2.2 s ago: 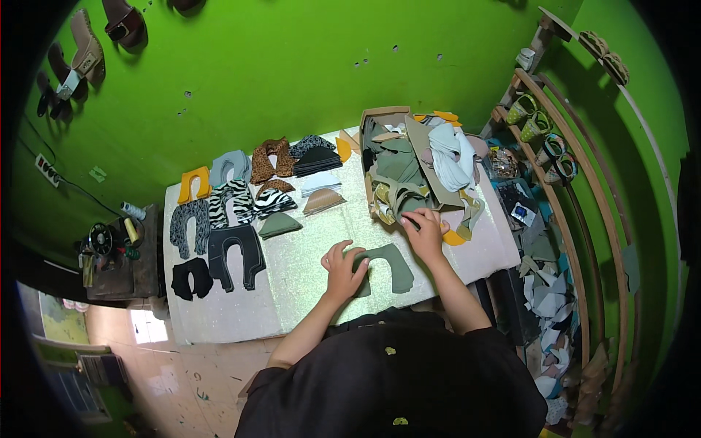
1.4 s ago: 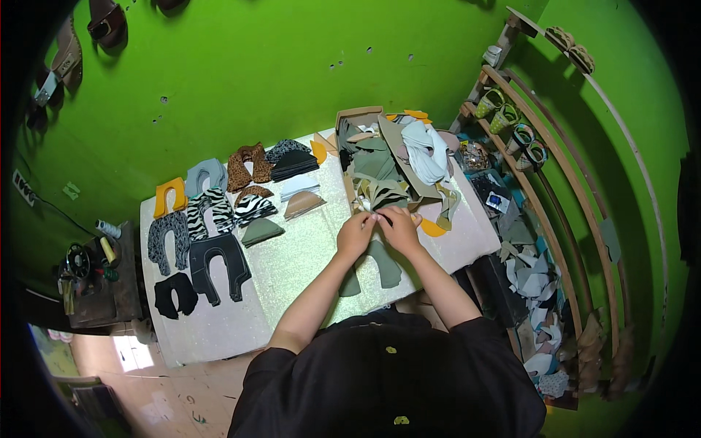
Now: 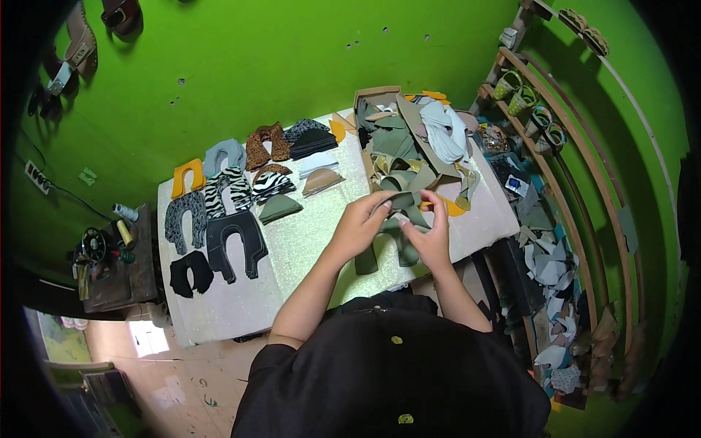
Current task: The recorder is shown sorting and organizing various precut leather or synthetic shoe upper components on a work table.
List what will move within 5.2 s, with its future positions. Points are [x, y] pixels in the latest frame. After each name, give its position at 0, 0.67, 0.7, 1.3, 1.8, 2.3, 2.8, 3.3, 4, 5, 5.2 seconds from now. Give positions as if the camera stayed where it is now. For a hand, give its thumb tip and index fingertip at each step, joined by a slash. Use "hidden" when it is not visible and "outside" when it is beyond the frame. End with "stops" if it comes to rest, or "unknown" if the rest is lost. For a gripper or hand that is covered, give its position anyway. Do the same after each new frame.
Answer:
olive green U-shaped shoe upper: [402, 206] [385, 231] [385, 230] [383, 226] [393, 224] [396, 226] [387, 227] [382, 228] [386, 225] hidden hidden
olive green U-shaped shoe upper: hidden [398, 185] [398, 185] [398, 185] [398, 185] [398, 185] [398, 185] [398, 185] [398, 185] [388, 236] [381, 228]
left hand: [388, 207]/[395, 197] [364, 246]/[358, 246] [365, 246]/[359, 246] [376, 241]/[366, 216] [387, 242]/[385, 218] [390, 254]/[390, 227] [379, 248]/[370, 223] [377, 240]/[373, 227] [382, 246]/[377, 227] [394, 253]/[383, 216] [376, 245]/[375, 226]
right hand: [410, 213]/[415, 203] [402, 230]/[403, 230] [402, 231]/[404, 230] [386, 249]/[401, 211] [396, 241]/[407, 217] [404, 238]/[412, 245] [401, 252]/[409, 247] [389, 241]/[392, 216] [391, 232]/[394, 214] [393, 225]/[392, 215] [394, 222]/[395, 209]

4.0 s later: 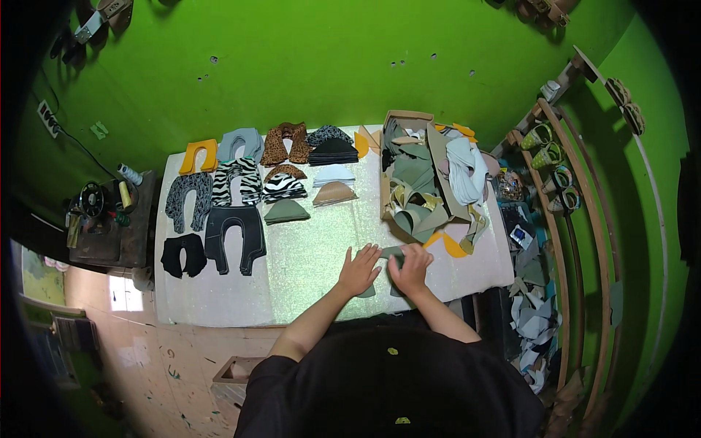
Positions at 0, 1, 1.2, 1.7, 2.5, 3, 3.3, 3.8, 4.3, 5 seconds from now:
olive green U-shaped shoe upper: [412, 220] [391, 270] [386, 259] [385, 253] [384, 251] [384, 251] [384, 251] [384, 251] hidden hidden
olive green U-shaped shoe upper: hidden [420, 219] [420, 219] [420, 219] [420, 219] [416, 222] [399, 236] [405, 235] [379, 251] [385, 250]
left hand: [380, 270]/[379, 250] [393, 286]/[390, 248] [376, 273]/[380, 254] [364, 259]/[361, 261] [360, 268]/[348, 255] [373, 251]/[366, 241] [392, 247]/[392, 243] [390, 246]/[391, 240] [353, 258]/[354, 259] [358, 266]/[353, 256]
right hand: [392, 259]/[400, 244] [398, 260]/[400, 250] [400, 256]/[403, 244] [400, 249]/[406, 238] [416, 243]/[435, 233] [401, 253]/[403, 248] [384, 274]/[387, 266] [430, 231]/[433, 220] [401, 257]/[400, 258] [403, 268]/[404, 264]

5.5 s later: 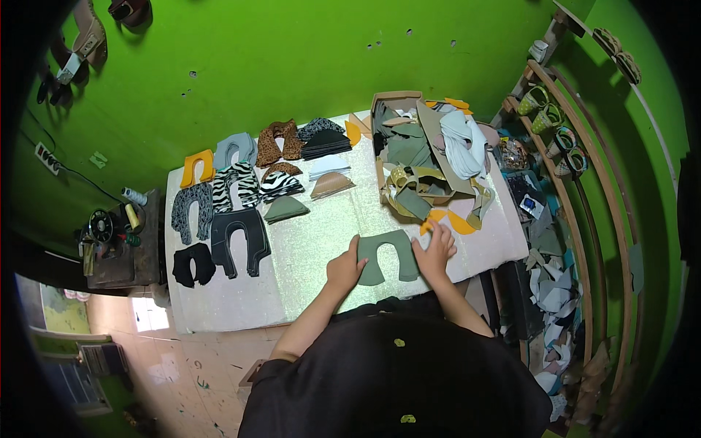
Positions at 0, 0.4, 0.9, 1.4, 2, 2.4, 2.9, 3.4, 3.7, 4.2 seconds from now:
olive green U-shaped shoe upper: [413, 203] [412, 197] [423, 203] [383, 246] [382, 238] [384, 239] stops
left hand: [367, 263]/[357, 241] [365, 257]/[357, 234] [391, 251]/[369, 215] [369, 245]/[374, 235] [362, 239]/[364, 245] [367, 249]/[362, 252] [366, 251]/[360, 239] [379, 258]/[376, 238] [377, 259]/[374, 237] [376, 266]/[366, 241]
right hand: [415, 242]/[428, 224] [421, 186]/[424, 170] [427, 194]/[431, 188] [404, 228]/[406, 228] [403, 236]/[401, 234] [406, 245]/[410, 255] [405, 250]/[411, 249] [398, 258]/[399, 240] [392, 263]/[388, 244] [393, 264]/[383, 247]

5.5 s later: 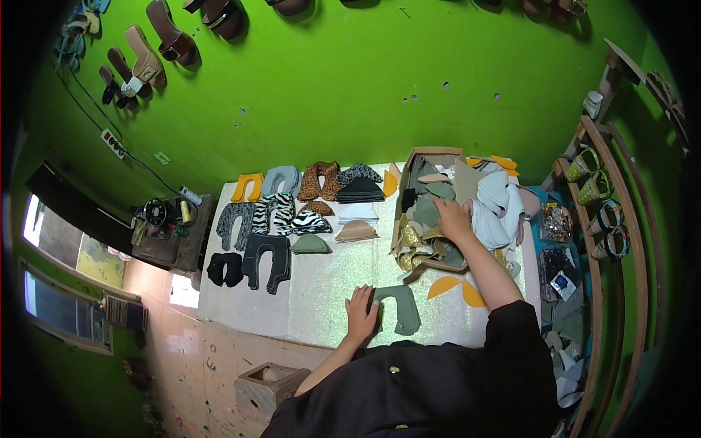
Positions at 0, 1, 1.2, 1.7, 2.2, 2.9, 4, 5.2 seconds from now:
olive green U-shaped shoe upper: [432, 210] [441, 219] [455, 225] [421, 270] [389, 299] [384, 292] stops
left hand: [377, 304]/[371, 289] [373, 284]/[373, 273] [383, 275]/[385, 266] [417, 283]/[399, 230] [371, 298]/[370, 296] [372, 289]/[369, 290] [373, 296]/[362, 287] [397, 325]/[393, 319]
right hand: [443, 217]/[437, 207] [452, 213]/[451, 207] [467, 214]/[465, 206] [443, 268]/[437, 268] [423, 313]/[422, 292] [412, 302]/[413, 302] [409, 302]/[414, 308] [410, 310]/[412, 305]

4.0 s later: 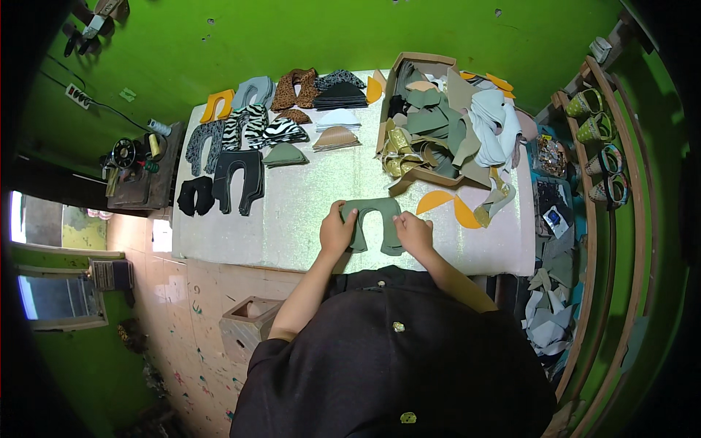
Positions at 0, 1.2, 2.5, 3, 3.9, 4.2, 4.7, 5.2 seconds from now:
olive green U-shaped shoe upper: hidden hidden hidden hidden [394, 193] [399, 228] [399, 241] [381, 213]
left hand: [355, 212]/[342, 202] [382, 245]/[378, 238] [368, 222]/[361, 200] [369, 213]/[359, 191] [376, 202]/[376, 183] [387, 222]/[393, 204] [400, 255]/[397, 200] [363, 212]/[367, 206]
right hand: [394, 219]/[400, 227] [395, 228]/[398, 222] [385, 226]/[385, 205] [444, 173]/[456, 156] [381, 250]/[383, 244] [394, 222]/[401, 196] [401, 221]/[398, 210] [397, 224]/[398, 217]

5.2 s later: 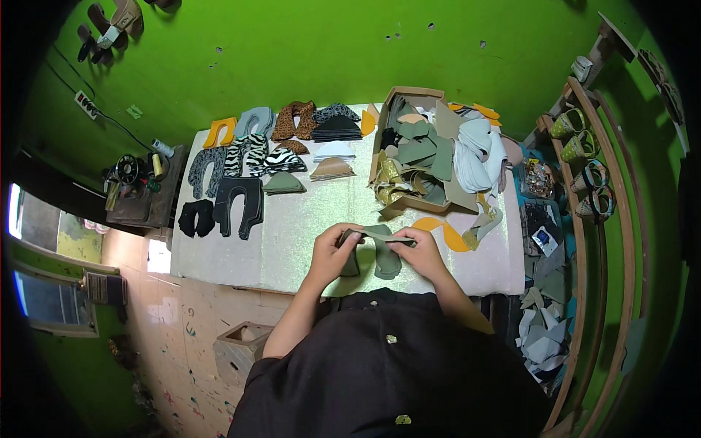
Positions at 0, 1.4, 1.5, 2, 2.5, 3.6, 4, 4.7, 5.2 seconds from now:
olive green U-shaped shoe upper: [441, 160] [441, 160] [441, 160] [441, 160] [443, 156] [390, 215] [369, 234] [364, 231] [361, 230]
left hand: [357, 236]/[360, 231] [349, 239]/[340, 225] [355, 245]/[350, 226] [363, 250]/[359, 231] [359, 245]/[357, 228] [361, 225]/[361, 220] [361, 240]/[361, 233] [352, 231]/[343, 229] [347, 250]/[341, 235]
right hand: [389, 247]/[390, 242] [386, 247]/[391, 238] [381, 248]/[385, 231] [376, 248]/[376, 232] [438, 173]/[452, 168] [423, 219]/[425, 191] [377, 249]/[378, 238] [376, 236]/[380, 227] [380, 236]/[383, 225]

